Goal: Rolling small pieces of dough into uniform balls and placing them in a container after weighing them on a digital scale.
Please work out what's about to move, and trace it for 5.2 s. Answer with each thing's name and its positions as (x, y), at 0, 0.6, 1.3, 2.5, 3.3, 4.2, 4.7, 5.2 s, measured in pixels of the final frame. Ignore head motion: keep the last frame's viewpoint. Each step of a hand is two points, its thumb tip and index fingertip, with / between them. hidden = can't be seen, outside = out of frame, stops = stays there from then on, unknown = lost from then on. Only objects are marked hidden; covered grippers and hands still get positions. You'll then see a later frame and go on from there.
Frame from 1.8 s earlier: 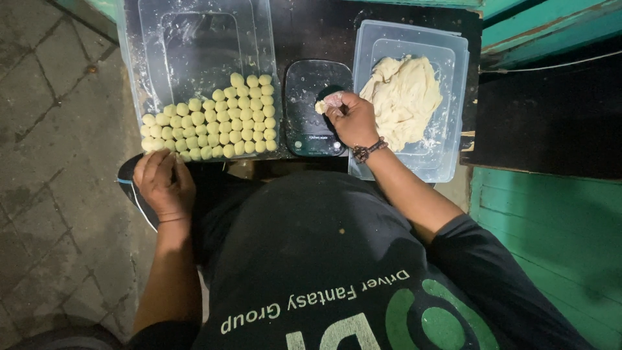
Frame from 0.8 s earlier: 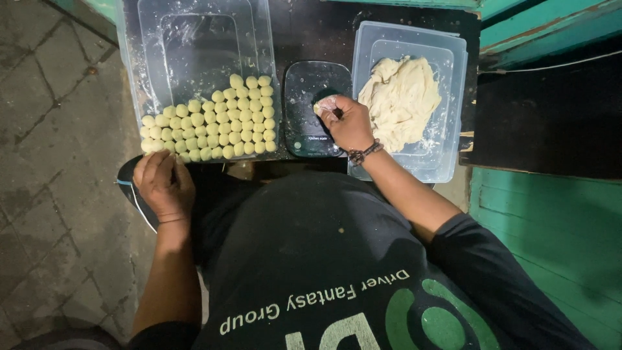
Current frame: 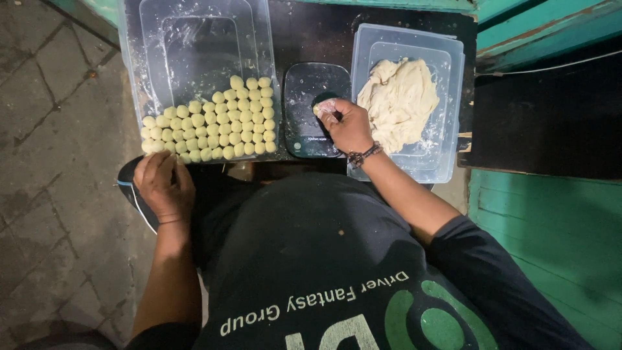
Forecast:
tiny dough scrap: hidden hidden hidden (332, 105) (348, 99) hidden hidden hidden
right hand: (322, 113)/(322, 108) (322, 111)/(321, 109) (325, 110)/(327, 103) (337, 105)/(334, 99) (356, 100)/(353, 95) (331, 116)/(327, 110) (342, 148)/(329, 112) (404, 95)/(407, 93)

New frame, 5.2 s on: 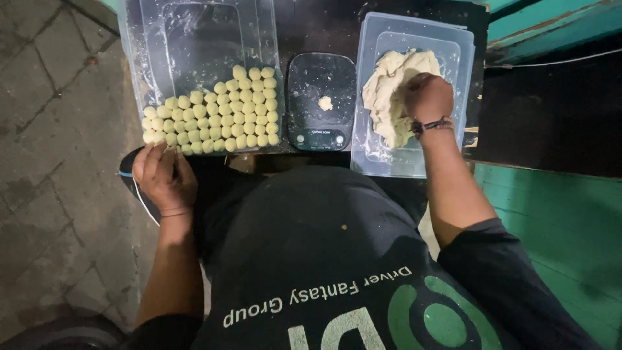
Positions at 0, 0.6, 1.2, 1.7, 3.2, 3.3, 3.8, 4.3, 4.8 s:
left hand: (176, 151)/(175, 154) (178, 152)/(178, 154) (206, 149)/(206, 145) (258, 101)/(256, 70) (342, 165)/(330, 67) (342, 150)/(321, 63) (357, 170)/(353, 87) (358, 165)/(346, 82) (349, 162)/(344, 78)
right hand: (409, 88)/(412, 86) (376, 97)/(374, 90) (318, 109)/(319, 107) (277, 117)/(279, 104) (380, 72)/(301, 69) (372, 111)/(308, 83) (354, 80)/(282, 83) (361, 71)/(302, 65) (352, 87)/(287, 81)

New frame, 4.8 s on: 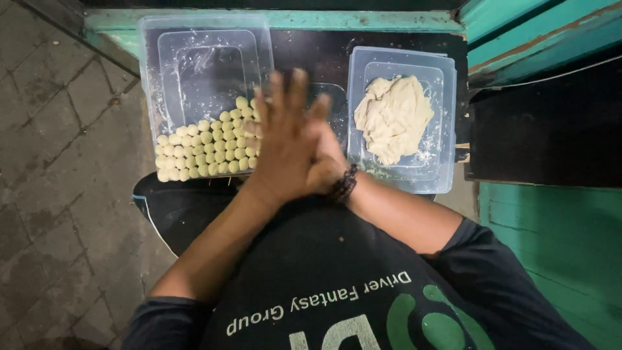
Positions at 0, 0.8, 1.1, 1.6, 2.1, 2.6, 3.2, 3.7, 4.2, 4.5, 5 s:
left hand: (333, 169)/(324, 96) (330, 153)/(311, 88) (329, 152)/(310, 87) (334, 159)/(319, 93) (338, 171)/(330, 101) (330, 158)/(316, 96) (336, 159)/(321, 95) (332, 151)/(314, 90) (328, 148)/(306, 86) stops
right hand: (339, 107)/(281, 104) (339, 92)/(276, 93) (345, 91)/(283, 91) (345, 93)/(304, 100) (333, 88)/(278, 84) (338, 98)/(282, 91) (328, 88)/(272, 98) (308, 85)/(260, 108) (309, 87)/(268, 94) (305, 101)/(262, 102) (310, 92)/(279, 99)

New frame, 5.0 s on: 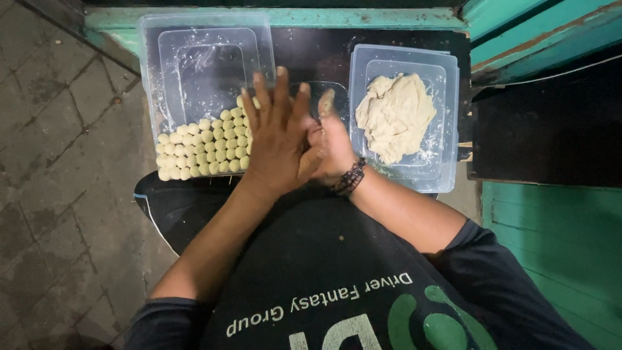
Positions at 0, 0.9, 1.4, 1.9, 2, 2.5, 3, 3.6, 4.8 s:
right hand: (309, 89)/(278, 97) (311, 92)/(273, 95) (317, 100)/(284, 103) (311, 97)/(277, 99) (312, 95)/(275, 98) (301, 92)/(276, 99) (307, 89)/(280, 101) (310, 89)/(278, 97) (306, 97)/(270, 101)

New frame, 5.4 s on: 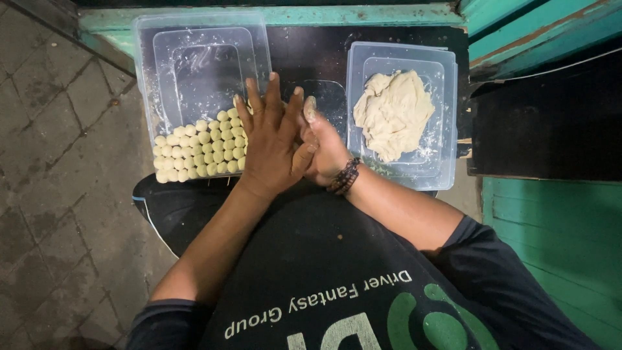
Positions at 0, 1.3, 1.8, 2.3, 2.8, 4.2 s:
right hand: (296, 97)/(275, 107) (305, 99)/(276, 108) (299, 97)/(278, 112) (296, 96)/(285, 116) (293, 97)/(279, 115) (305, 95)/(273, 126)

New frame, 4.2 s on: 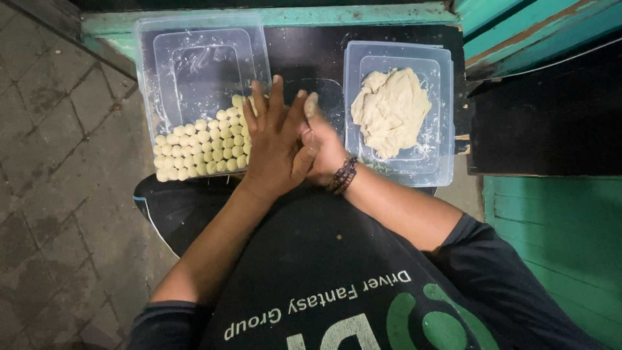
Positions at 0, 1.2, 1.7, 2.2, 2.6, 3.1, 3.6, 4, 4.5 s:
small dough piece: hidden hidden hidden (289, 125) (252, 125) (204, 124) (151, 123) (177, 106) (177, 106)
left hand: (320, 143)/(303, 91) (304, 139)/(281, 71) (276, 115)/(248, 63) (306, 128)/(303, 118) (188, 115)/(180, 106) (178, 128)/(176, 129) (154, 147)/(152, 133) (157, 172)/(151, 163) (180, 168)/(172, 163)
right hand: (300, 86)/(269, 119) (322, 89)/(261, 87) (266, 130)/(257, 137) (298, 97)/(269, 103) (326, 94)/(311, 95) (378, 106)/(371, 103) (416, 102)/(414, 101) (418, 92)/(422, 82) (430, 98)/(433, 96)

